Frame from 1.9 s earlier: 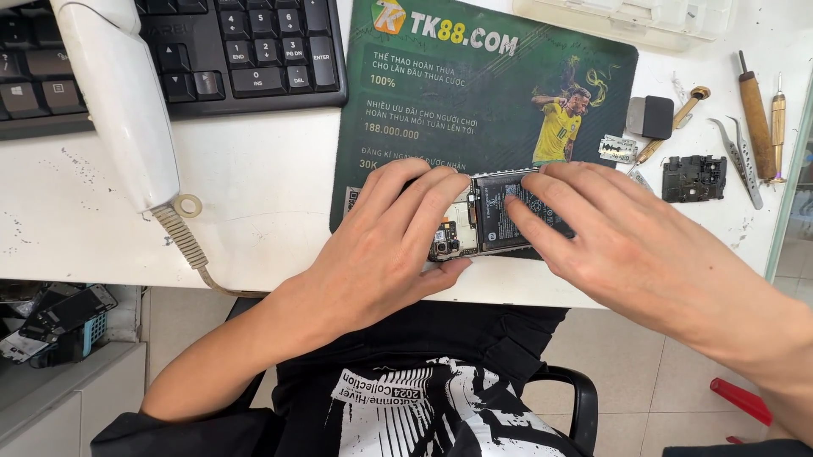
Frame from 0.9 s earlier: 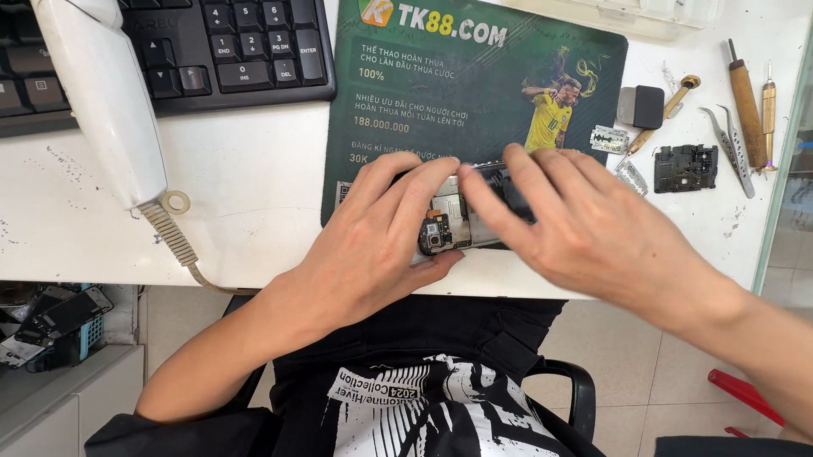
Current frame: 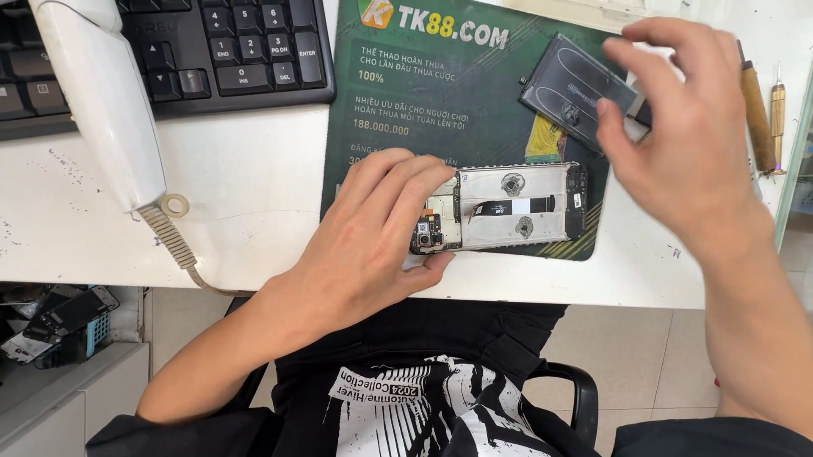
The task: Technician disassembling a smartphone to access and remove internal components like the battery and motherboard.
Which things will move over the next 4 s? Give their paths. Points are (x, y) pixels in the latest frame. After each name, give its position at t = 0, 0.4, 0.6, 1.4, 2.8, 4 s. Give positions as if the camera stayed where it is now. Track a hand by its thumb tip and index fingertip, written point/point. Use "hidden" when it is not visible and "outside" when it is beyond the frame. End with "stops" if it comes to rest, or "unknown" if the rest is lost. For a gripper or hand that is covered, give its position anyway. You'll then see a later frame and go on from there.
opened smartphone: (493, 206) (491, 206) (494, 206) (499, 192) (517, 187) (515, 190)
double-edge razor blade: (632, 176) (632, 176) hidden hidden (640, 189) (650, 205)
black plastic motherboard cover: (692, 169) (692, 169) (692, 169) (692, 169) (690, 163) (690, 149)
left hand: (448, 245)/(447, 173) (453, 251)/(450, 171) (452, 246)/(450, 172) (481, 194)/(455, 169) (468, 209)/(480, 151) (472, 215)/(477, 153)
right hand: (605, 97)/(599, 54) (483, 204)/(481, 208) (557, 190)/(533, 211) (566, 200)/(571, 173) (644, 187)/(661, 179) (645, 203)/(654, 195)

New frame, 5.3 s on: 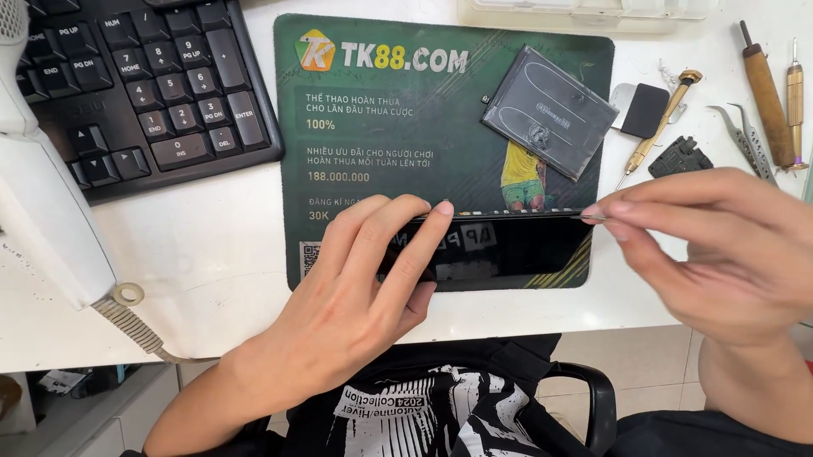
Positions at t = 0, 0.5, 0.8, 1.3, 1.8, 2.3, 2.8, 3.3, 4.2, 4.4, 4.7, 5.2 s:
double-edge razor blade: (594, 218) (573, 229) (555, 218) (552, 220) (551, 219) (552, 222) (556, 229) (549, 237) (536, 237) stops
left hand: (407, 254)/(442, 208) (420, 259)/(443, 204) (441, 269)/(445, 207) (444, 266)/(448, 206) (443, 264)/(450, 206) (446, 264)/(450, 208) (449, 265)/(453, 215) (449, 269)/(455, 224) (443, 266)/(455, 226) (443, 267)/(455, 229) stops
right hand: (614, 207)/(626, 206) (587, 217)/(598, 214) (571, 213)/(584, 215) (568, 223)/(572, 214) (569, 226)/(568, 212) (566, 215)/(571, 220) (569, 222)/(568, 219) (562, 226)/(559, 224) (541, 234)/(540, 226) (543, 233)/(539, 226) (540, 232)/(543, 226) (539, 236)/(544, 231)

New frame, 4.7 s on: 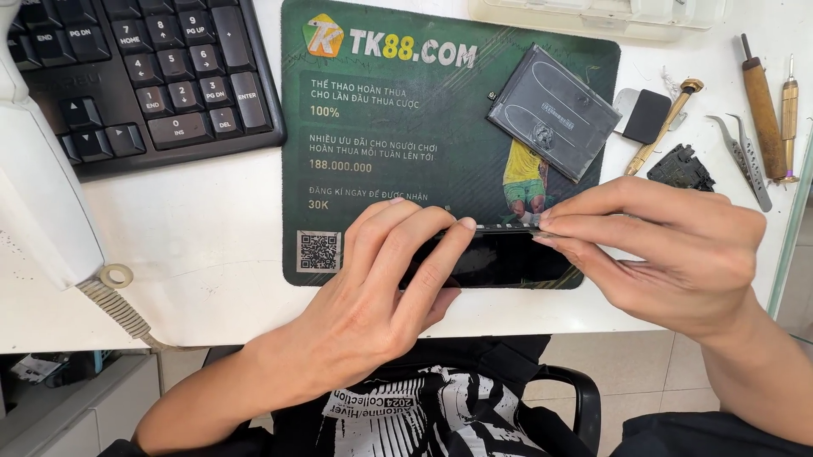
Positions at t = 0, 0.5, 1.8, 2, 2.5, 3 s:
double-edge razor blade: (545, 236) (544, 239) (535, 246) (538, 252) (537, 258) (528, 258)
right hand: (545, 230)/(549, 224) (544, 234)/(550, 229) (530, 251)/(548, 236) (558, 244)/(560, 241) (559, 252)/(558, 248) (545, 251)/(547, 248)

